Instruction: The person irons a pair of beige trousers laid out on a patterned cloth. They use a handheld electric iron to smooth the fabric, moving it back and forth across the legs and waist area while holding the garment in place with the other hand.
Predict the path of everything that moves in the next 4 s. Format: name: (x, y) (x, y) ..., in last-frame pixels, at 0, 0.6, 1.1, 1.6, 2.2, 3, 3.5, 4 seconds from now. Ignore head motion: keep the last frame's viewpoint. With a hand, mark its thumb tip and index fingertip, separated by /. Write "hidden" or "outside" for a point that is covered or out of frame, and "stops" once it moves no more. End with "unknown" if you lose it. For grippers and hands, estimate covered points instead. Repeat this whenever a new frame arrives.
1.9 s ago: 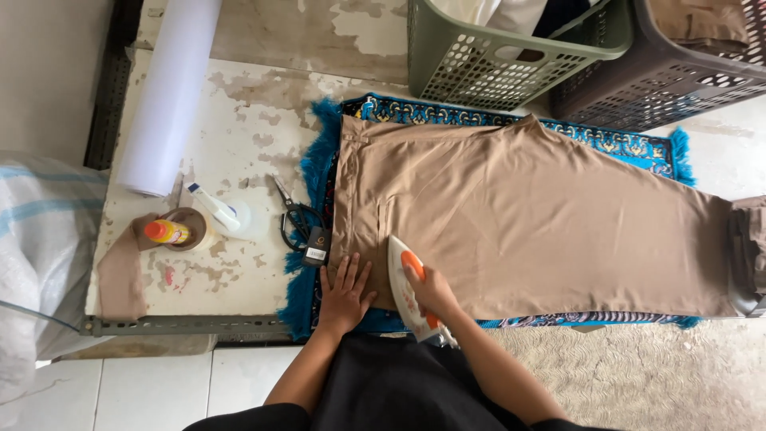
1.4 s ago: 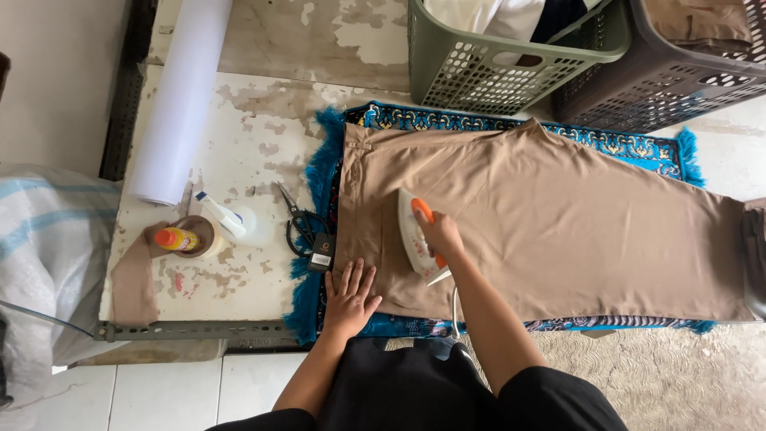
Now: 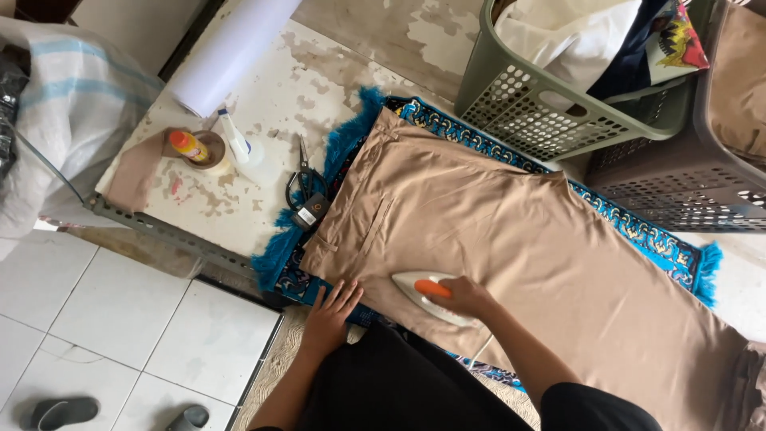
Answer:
white and orange electric iron: (438, 298) (454, 290) (478, 242) (442, 319) (396, 306) (363, 289) (361, 291) (394, 325)
left hand: (339, 316)/(365, 288) (339, 326)/(362, 290) (342, 326)/(361, 289) (317, 266)/(301, 270) (308, 267)/(290, 270) (304, 266)/(296, 268) stops
right hand: (426, 298)/(436, 294) (443, 287)/(452, 294) (470, 217)/(475, 232) (429, 319)/(441, 324) (380, 305)/(397, 305) (342, 287)/(364, 288) (336, 294)/(360, 293) (371, 332)/(390, 329)

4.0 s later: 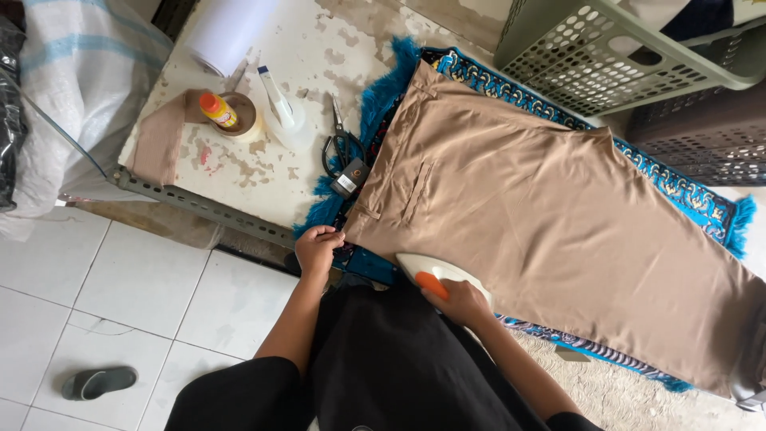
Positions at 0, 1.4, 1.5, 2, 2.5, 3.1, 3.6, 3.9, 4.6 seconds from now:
white and orange electric iron: (443, 286) (406, 254) (418, 263) (414, 254) (415, 252) (423, 261) (410, 261) (405, 255) (413, 258)
right hand: (422, 294)/(437, 290) (384, 254)/(401, 257) (400, 264)/(415, 268) (404, 248)/(414, 260) (403, 245)/(416, 257) (400, 261)/(416, 267) (387, 265)/(404, 269) (381, 257)/(399, 262) (401, 253)/(414, 263)

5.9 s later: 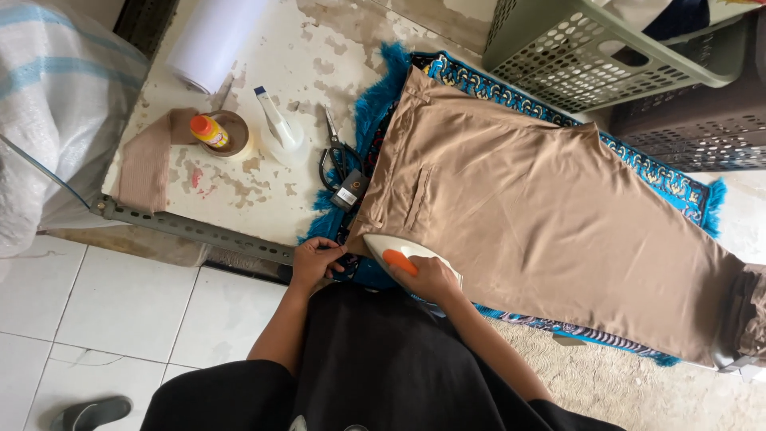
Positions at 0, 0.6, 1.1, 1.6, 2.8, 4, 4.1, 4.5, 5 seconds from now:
white and orange electric iron: (410, 263) (417, 263) (416, 257) (417, 249) (427, 282) (411, 242) (409, 239) (407, 228) (446, 231)
left hand: (347, 247)/(336, 248) (347, 248)/(337, 249) (346, 248)/(337, 249) (346, 248)/(337, 248) (347, 247)/(336, 246) (375, 213)/(358, 210) (373, 214)/(359, 210) stops
right hand: (389, 270)/(406, 270) (405, 262)/(417, 271) (408, 250)/(418, 261) (408, 243)/(418, 253) (406, 295)/(420, 292) (410, 234)/(411, 244) (404, 229)/(408, 242) (403, 217)/(409, 228) (456, 217)/(455, 229)

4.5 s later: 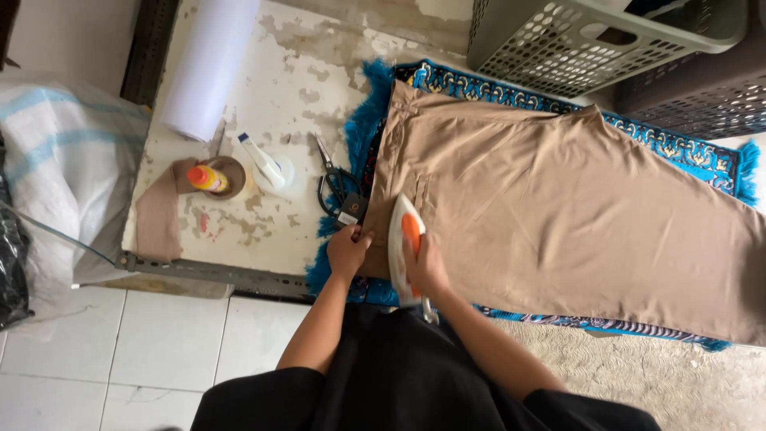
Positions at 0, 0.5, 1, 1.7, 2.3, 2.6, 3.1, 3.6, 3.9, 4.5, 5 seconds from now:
white and orange electric iron: (409, 248) (451, 244) (426, 280) (438, 294) (419, 281) (467, 304) (442, 301) (442, 298) (462, 299) (492, 297) (470, 276)
left hand: (371, 234)/(364, 232) (373, 235)/(364, 234) (376, 235)/(365, 236) (365, 270)/(353, 268) (357, 274)/(349, 272) stops
right hand: (403, 238)/(412, 247) (459, 229)/(460, 241) (416, 291)/(427, 283) (425, 306)/(436, 300) (403, 294)/(416, 289) (459, 314)/(469, 309) (426, 321)/(436, 308) (428, 315)/(439, 309) (452, 307)/(462, 306) (492, 289)/(504, 289) (464, 260)/(470, 274)

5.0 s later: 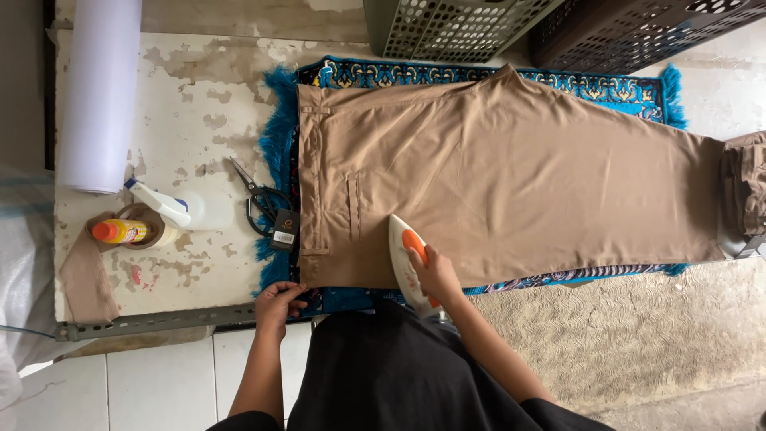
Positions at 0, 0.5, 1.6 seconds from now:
white and orange electric iron: (415, 263) (512, 233) (261, 295)
left hand: (306, 285)/(297, 285) (306, 285)/(294, 287) (277, 312)/(263, 320)
right hand: (405, 250)/(417, 261) (525, 209)/(524, 226) (288, 330)/(294, 321)

